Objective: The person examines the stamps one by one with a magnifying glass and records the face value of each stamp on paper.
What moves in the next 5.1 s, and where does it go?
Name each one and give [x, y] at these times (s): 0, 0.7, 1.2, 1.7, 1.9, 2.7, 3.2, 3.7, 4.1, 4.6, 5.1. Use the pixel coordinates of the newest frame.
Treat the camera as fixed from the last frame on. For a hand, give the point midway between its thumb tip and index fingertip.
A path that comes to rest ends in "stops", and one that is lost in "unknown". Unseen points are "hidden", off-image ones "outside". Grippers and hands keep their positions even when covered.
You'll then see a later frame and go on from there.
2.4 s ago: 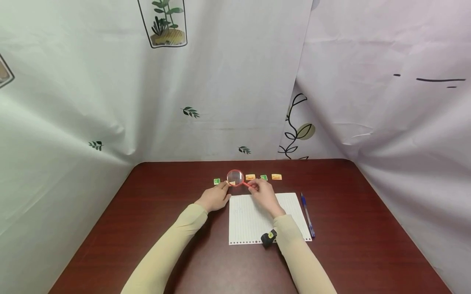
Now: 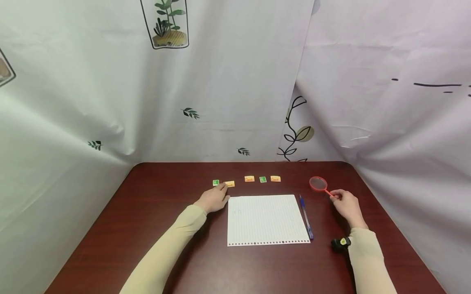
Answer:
blue ballpoint pen: [306, 217] [306, 217] [306, 217] [306, 217] [306, 217] [306, 217] [306, 217] [305, 219] [305, 218] [304, 218] [293, 213]
left hand: [224, 193] [224, 193] [224, 193] [224, 193] [224, 193] [231, 202] [238, 217] [239, 224] [230, 222] [233, 226] [232, 227]
right hand: [331, 198] [331, 203] [331, 204] [331, 204] [331, 204] [316, 196] [306, 204] [302, 205] [300, 205] [299, 208] [299, 209]

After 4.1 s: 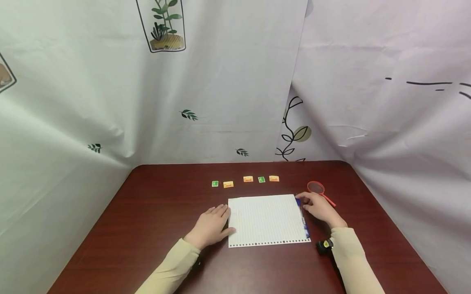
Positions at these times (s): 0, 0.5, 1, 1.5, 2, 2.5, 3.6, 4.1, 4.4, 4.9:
blue ballpoint pen: [303, 217] [302, 217] [291, 213] [285, 205] [285, 191] [293, 183] [288, 198] [274, 197] [266, 198] [266, 200]
right hand: [299, 204] [297, 207] [297, 208] [297, 209] [294, 203] [292, 198] [271, 201] [255, 203] [249, 204] [249, 207]

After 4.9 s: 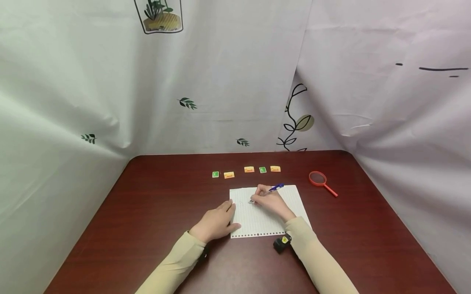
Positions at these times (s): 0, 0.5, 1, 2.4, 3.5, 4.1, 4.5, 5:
blue ballpoint pen: [268, 192] [269, 192] [269, 192] [271, 191] [273, 191] [273, 190] [274, 189] [277, 189]
right hand: [251, 200] [253, 200] [254, 199] [257, 197] [258, 196] [259, 197] [261, 196] [262, 194]

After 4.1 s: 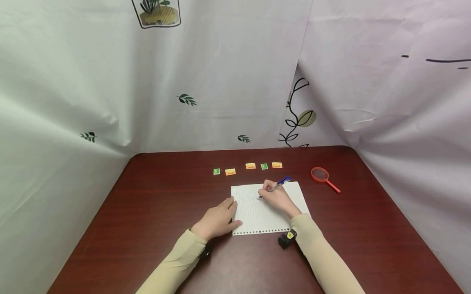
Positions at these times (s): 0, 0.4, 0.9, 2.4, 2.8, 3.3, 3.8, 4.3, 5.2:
blue ballpoint pen: [274, 187] [276, 186] [279, 186] [297, 186] [306, 188] [311, 193] [315, 197] [315, 201] [314, 204]
right hand: [260, 194] [262, 193] [263, 191] [280, 185] [291, 186] [298, 191] [304, 193] [306, 198] [308, 194]

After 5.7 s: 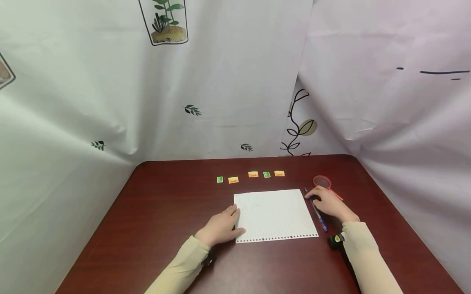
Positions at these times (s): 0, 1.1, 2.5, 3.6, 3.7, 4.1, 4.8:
red magnifying glass: [322, 182] [322, 182] [322, 182] [322, 181] [322, 182] [322, 182] [313, 175]
left hand: [237, 223] [238, 223] [239, 181] [249, 181] [248, 181] stops
right hand: [309, 201] [309, 200] [336, 183] [332, 196] [331, 196] [331, 197] [323, 187]

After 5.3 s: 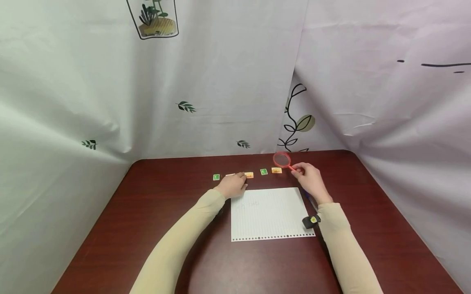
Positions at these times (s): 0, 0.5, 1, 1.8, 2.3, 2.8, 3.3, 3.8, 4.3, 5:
red magnifying glass: [282, 159] [259, 163] [253, 170] [252, 173] [252, 174] [254, 175] [253, 175] [253, 175] [254, 174] [260, 171]
right hand: [291, 171] [268, 174] [262, 179] [262, 182] [261, 183] [264, 182] [263, 183] [264, 183] [263, 182] [271, 180]

